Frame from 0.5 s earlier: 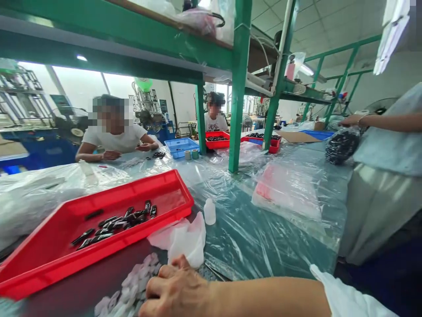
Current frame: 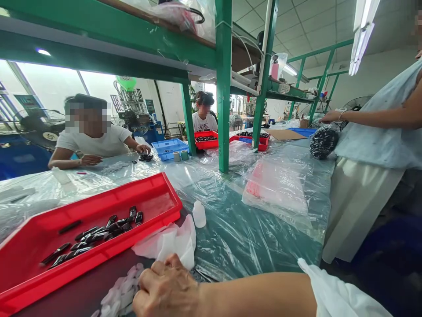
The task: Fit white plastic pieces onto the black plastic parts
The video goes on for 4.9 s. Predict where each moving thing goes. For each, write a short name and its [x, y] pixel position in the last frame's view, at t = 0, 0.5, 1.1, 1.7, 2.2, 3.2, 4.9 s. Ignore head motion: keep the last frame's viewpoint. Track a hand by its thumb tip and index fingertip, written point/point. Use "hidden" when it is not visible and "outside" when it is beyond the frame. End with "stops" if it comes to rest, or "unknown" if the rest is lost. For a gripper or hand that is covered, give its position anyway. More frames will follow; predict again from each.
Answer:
right hand: [142, 310]/[145, 303] outside outside outside outside outside unknown

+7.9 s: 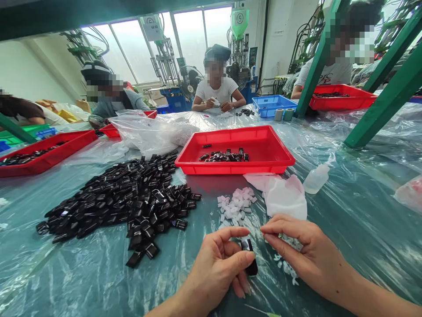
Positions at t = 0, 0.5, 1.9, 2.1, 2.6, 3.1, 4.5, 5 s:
small translucent squeeze bottle: [316, 179] [316, 179] [316, 179] [316, 179] [316, 179] hidden [282, 237] [285, 241]
black plastic shell: [249, 258] [222, 198] hidden hidden hidden hidden hidden hidden
black plastic shell: hidden hidden [248, 245] [249, 247] [251, 255] [250, 250] [266, 271] [266, 274]
left hand: [258, 251]/[251, 236] [231, 193]/[224, 185] [254, 225]/[255, 241] [254, 228]/[257, 246] [260, 245]/[262, 257] [265, 259]/[261, 255] [277, 290]/[277, 302] [276, 290]/[275, 305]
right hand: [268, 236]/[259, 239] [265, 236]/[253, 235] [266, 261]/[249, 225] [265, 264]/[248, 227] [272, 247]/[259, 220] unknown

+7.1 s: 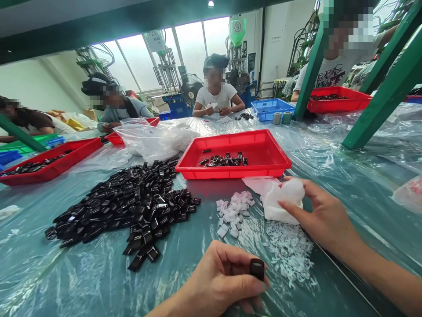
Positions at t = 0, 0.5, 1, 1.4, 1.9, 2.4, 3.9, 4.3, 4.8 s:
small translucent squeeze bottle: [291, 192] [311, 181] stops
black plastic shell: [257, 269] [255, 272] [253, 260] [253, 261] [258, 269] [255, 269] [252, 266] [253, 266] [257, 272]
white plastic insert: hidden hidden hidden hidden [252, 230] [256, 260] [249, 248] [249, 246] [254, 255]
left hand: [272, 286]/[271, 277] [266, 288]/[272, 275] [267, 273]/[264, 277] [268, 270]/[266, 279] [264, 281]/[270, 283] [265, 279]/[269, 290] [262, 261]/[258, 279] [255, 249]/[257, 280] [264, 264]/[263, 286]
right hand: [283, 198]/[283, 181] [297, 179]/[315, 160] [254, 227]/[243, 218] [254, 227]/[248, 235] [262, 232]/[250, 233] [261, 262]/[255, 268] [271, 237]/[271, 250] [268, 240]/[270, 254] [267, 247]/[271, 256]

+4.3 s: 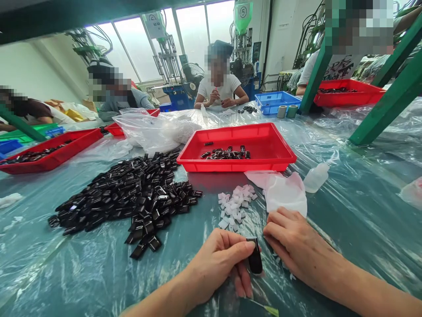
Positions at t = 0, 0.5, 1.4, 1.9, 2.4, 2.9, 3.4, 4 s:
black plastic shell: [255, 257] [258, 263] [262, 271] [261, 271] [261, 271] [260, 269] [258, 267] [256, 266]
white plastic insert: [251, 238] [256, 247] hidden hidden hidden hidden hidden hidden
left hand: [258, 241]/[259, 271] [266, 256]/[264, 277] [273, 272]/[267, 290] [272, 269]/[264, 286] [271, 272]/[262, 288] [269, 272]/[260, 288] [267, 265]/[263, 283] [264, 263]/[260, 282]
right hand: [270, 233]/[271, 247] [269, 239]/[273, 249] [265, 253]/[263, 263] [265, 257]/[259, 265] [263, 254]/[259, 265] [264, 252]/[261, 264] [262, 255]/[257, 260] [264, 255]/[256, 265]

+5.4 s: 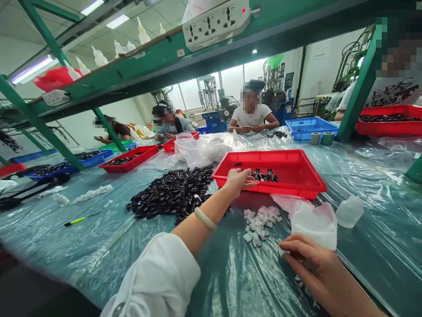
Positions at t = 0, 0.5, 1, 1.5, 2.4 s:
black plastic shell: hidden [189, 238] [248, 233] [255, 241] [273, 258]
left hand: [255, 167]/[254, 169] [183, 241]/[194, 242] [251, 224]/[251, 241] [257, 232]/[252, 248] [275, 246]/[263, 273]
right hand: [285, 253]/[277, 254] [284, 252]/[279, 259] [287, 251]/[280, 255] [284, 253]/[277, 258] [276, 276]/[299, 290]

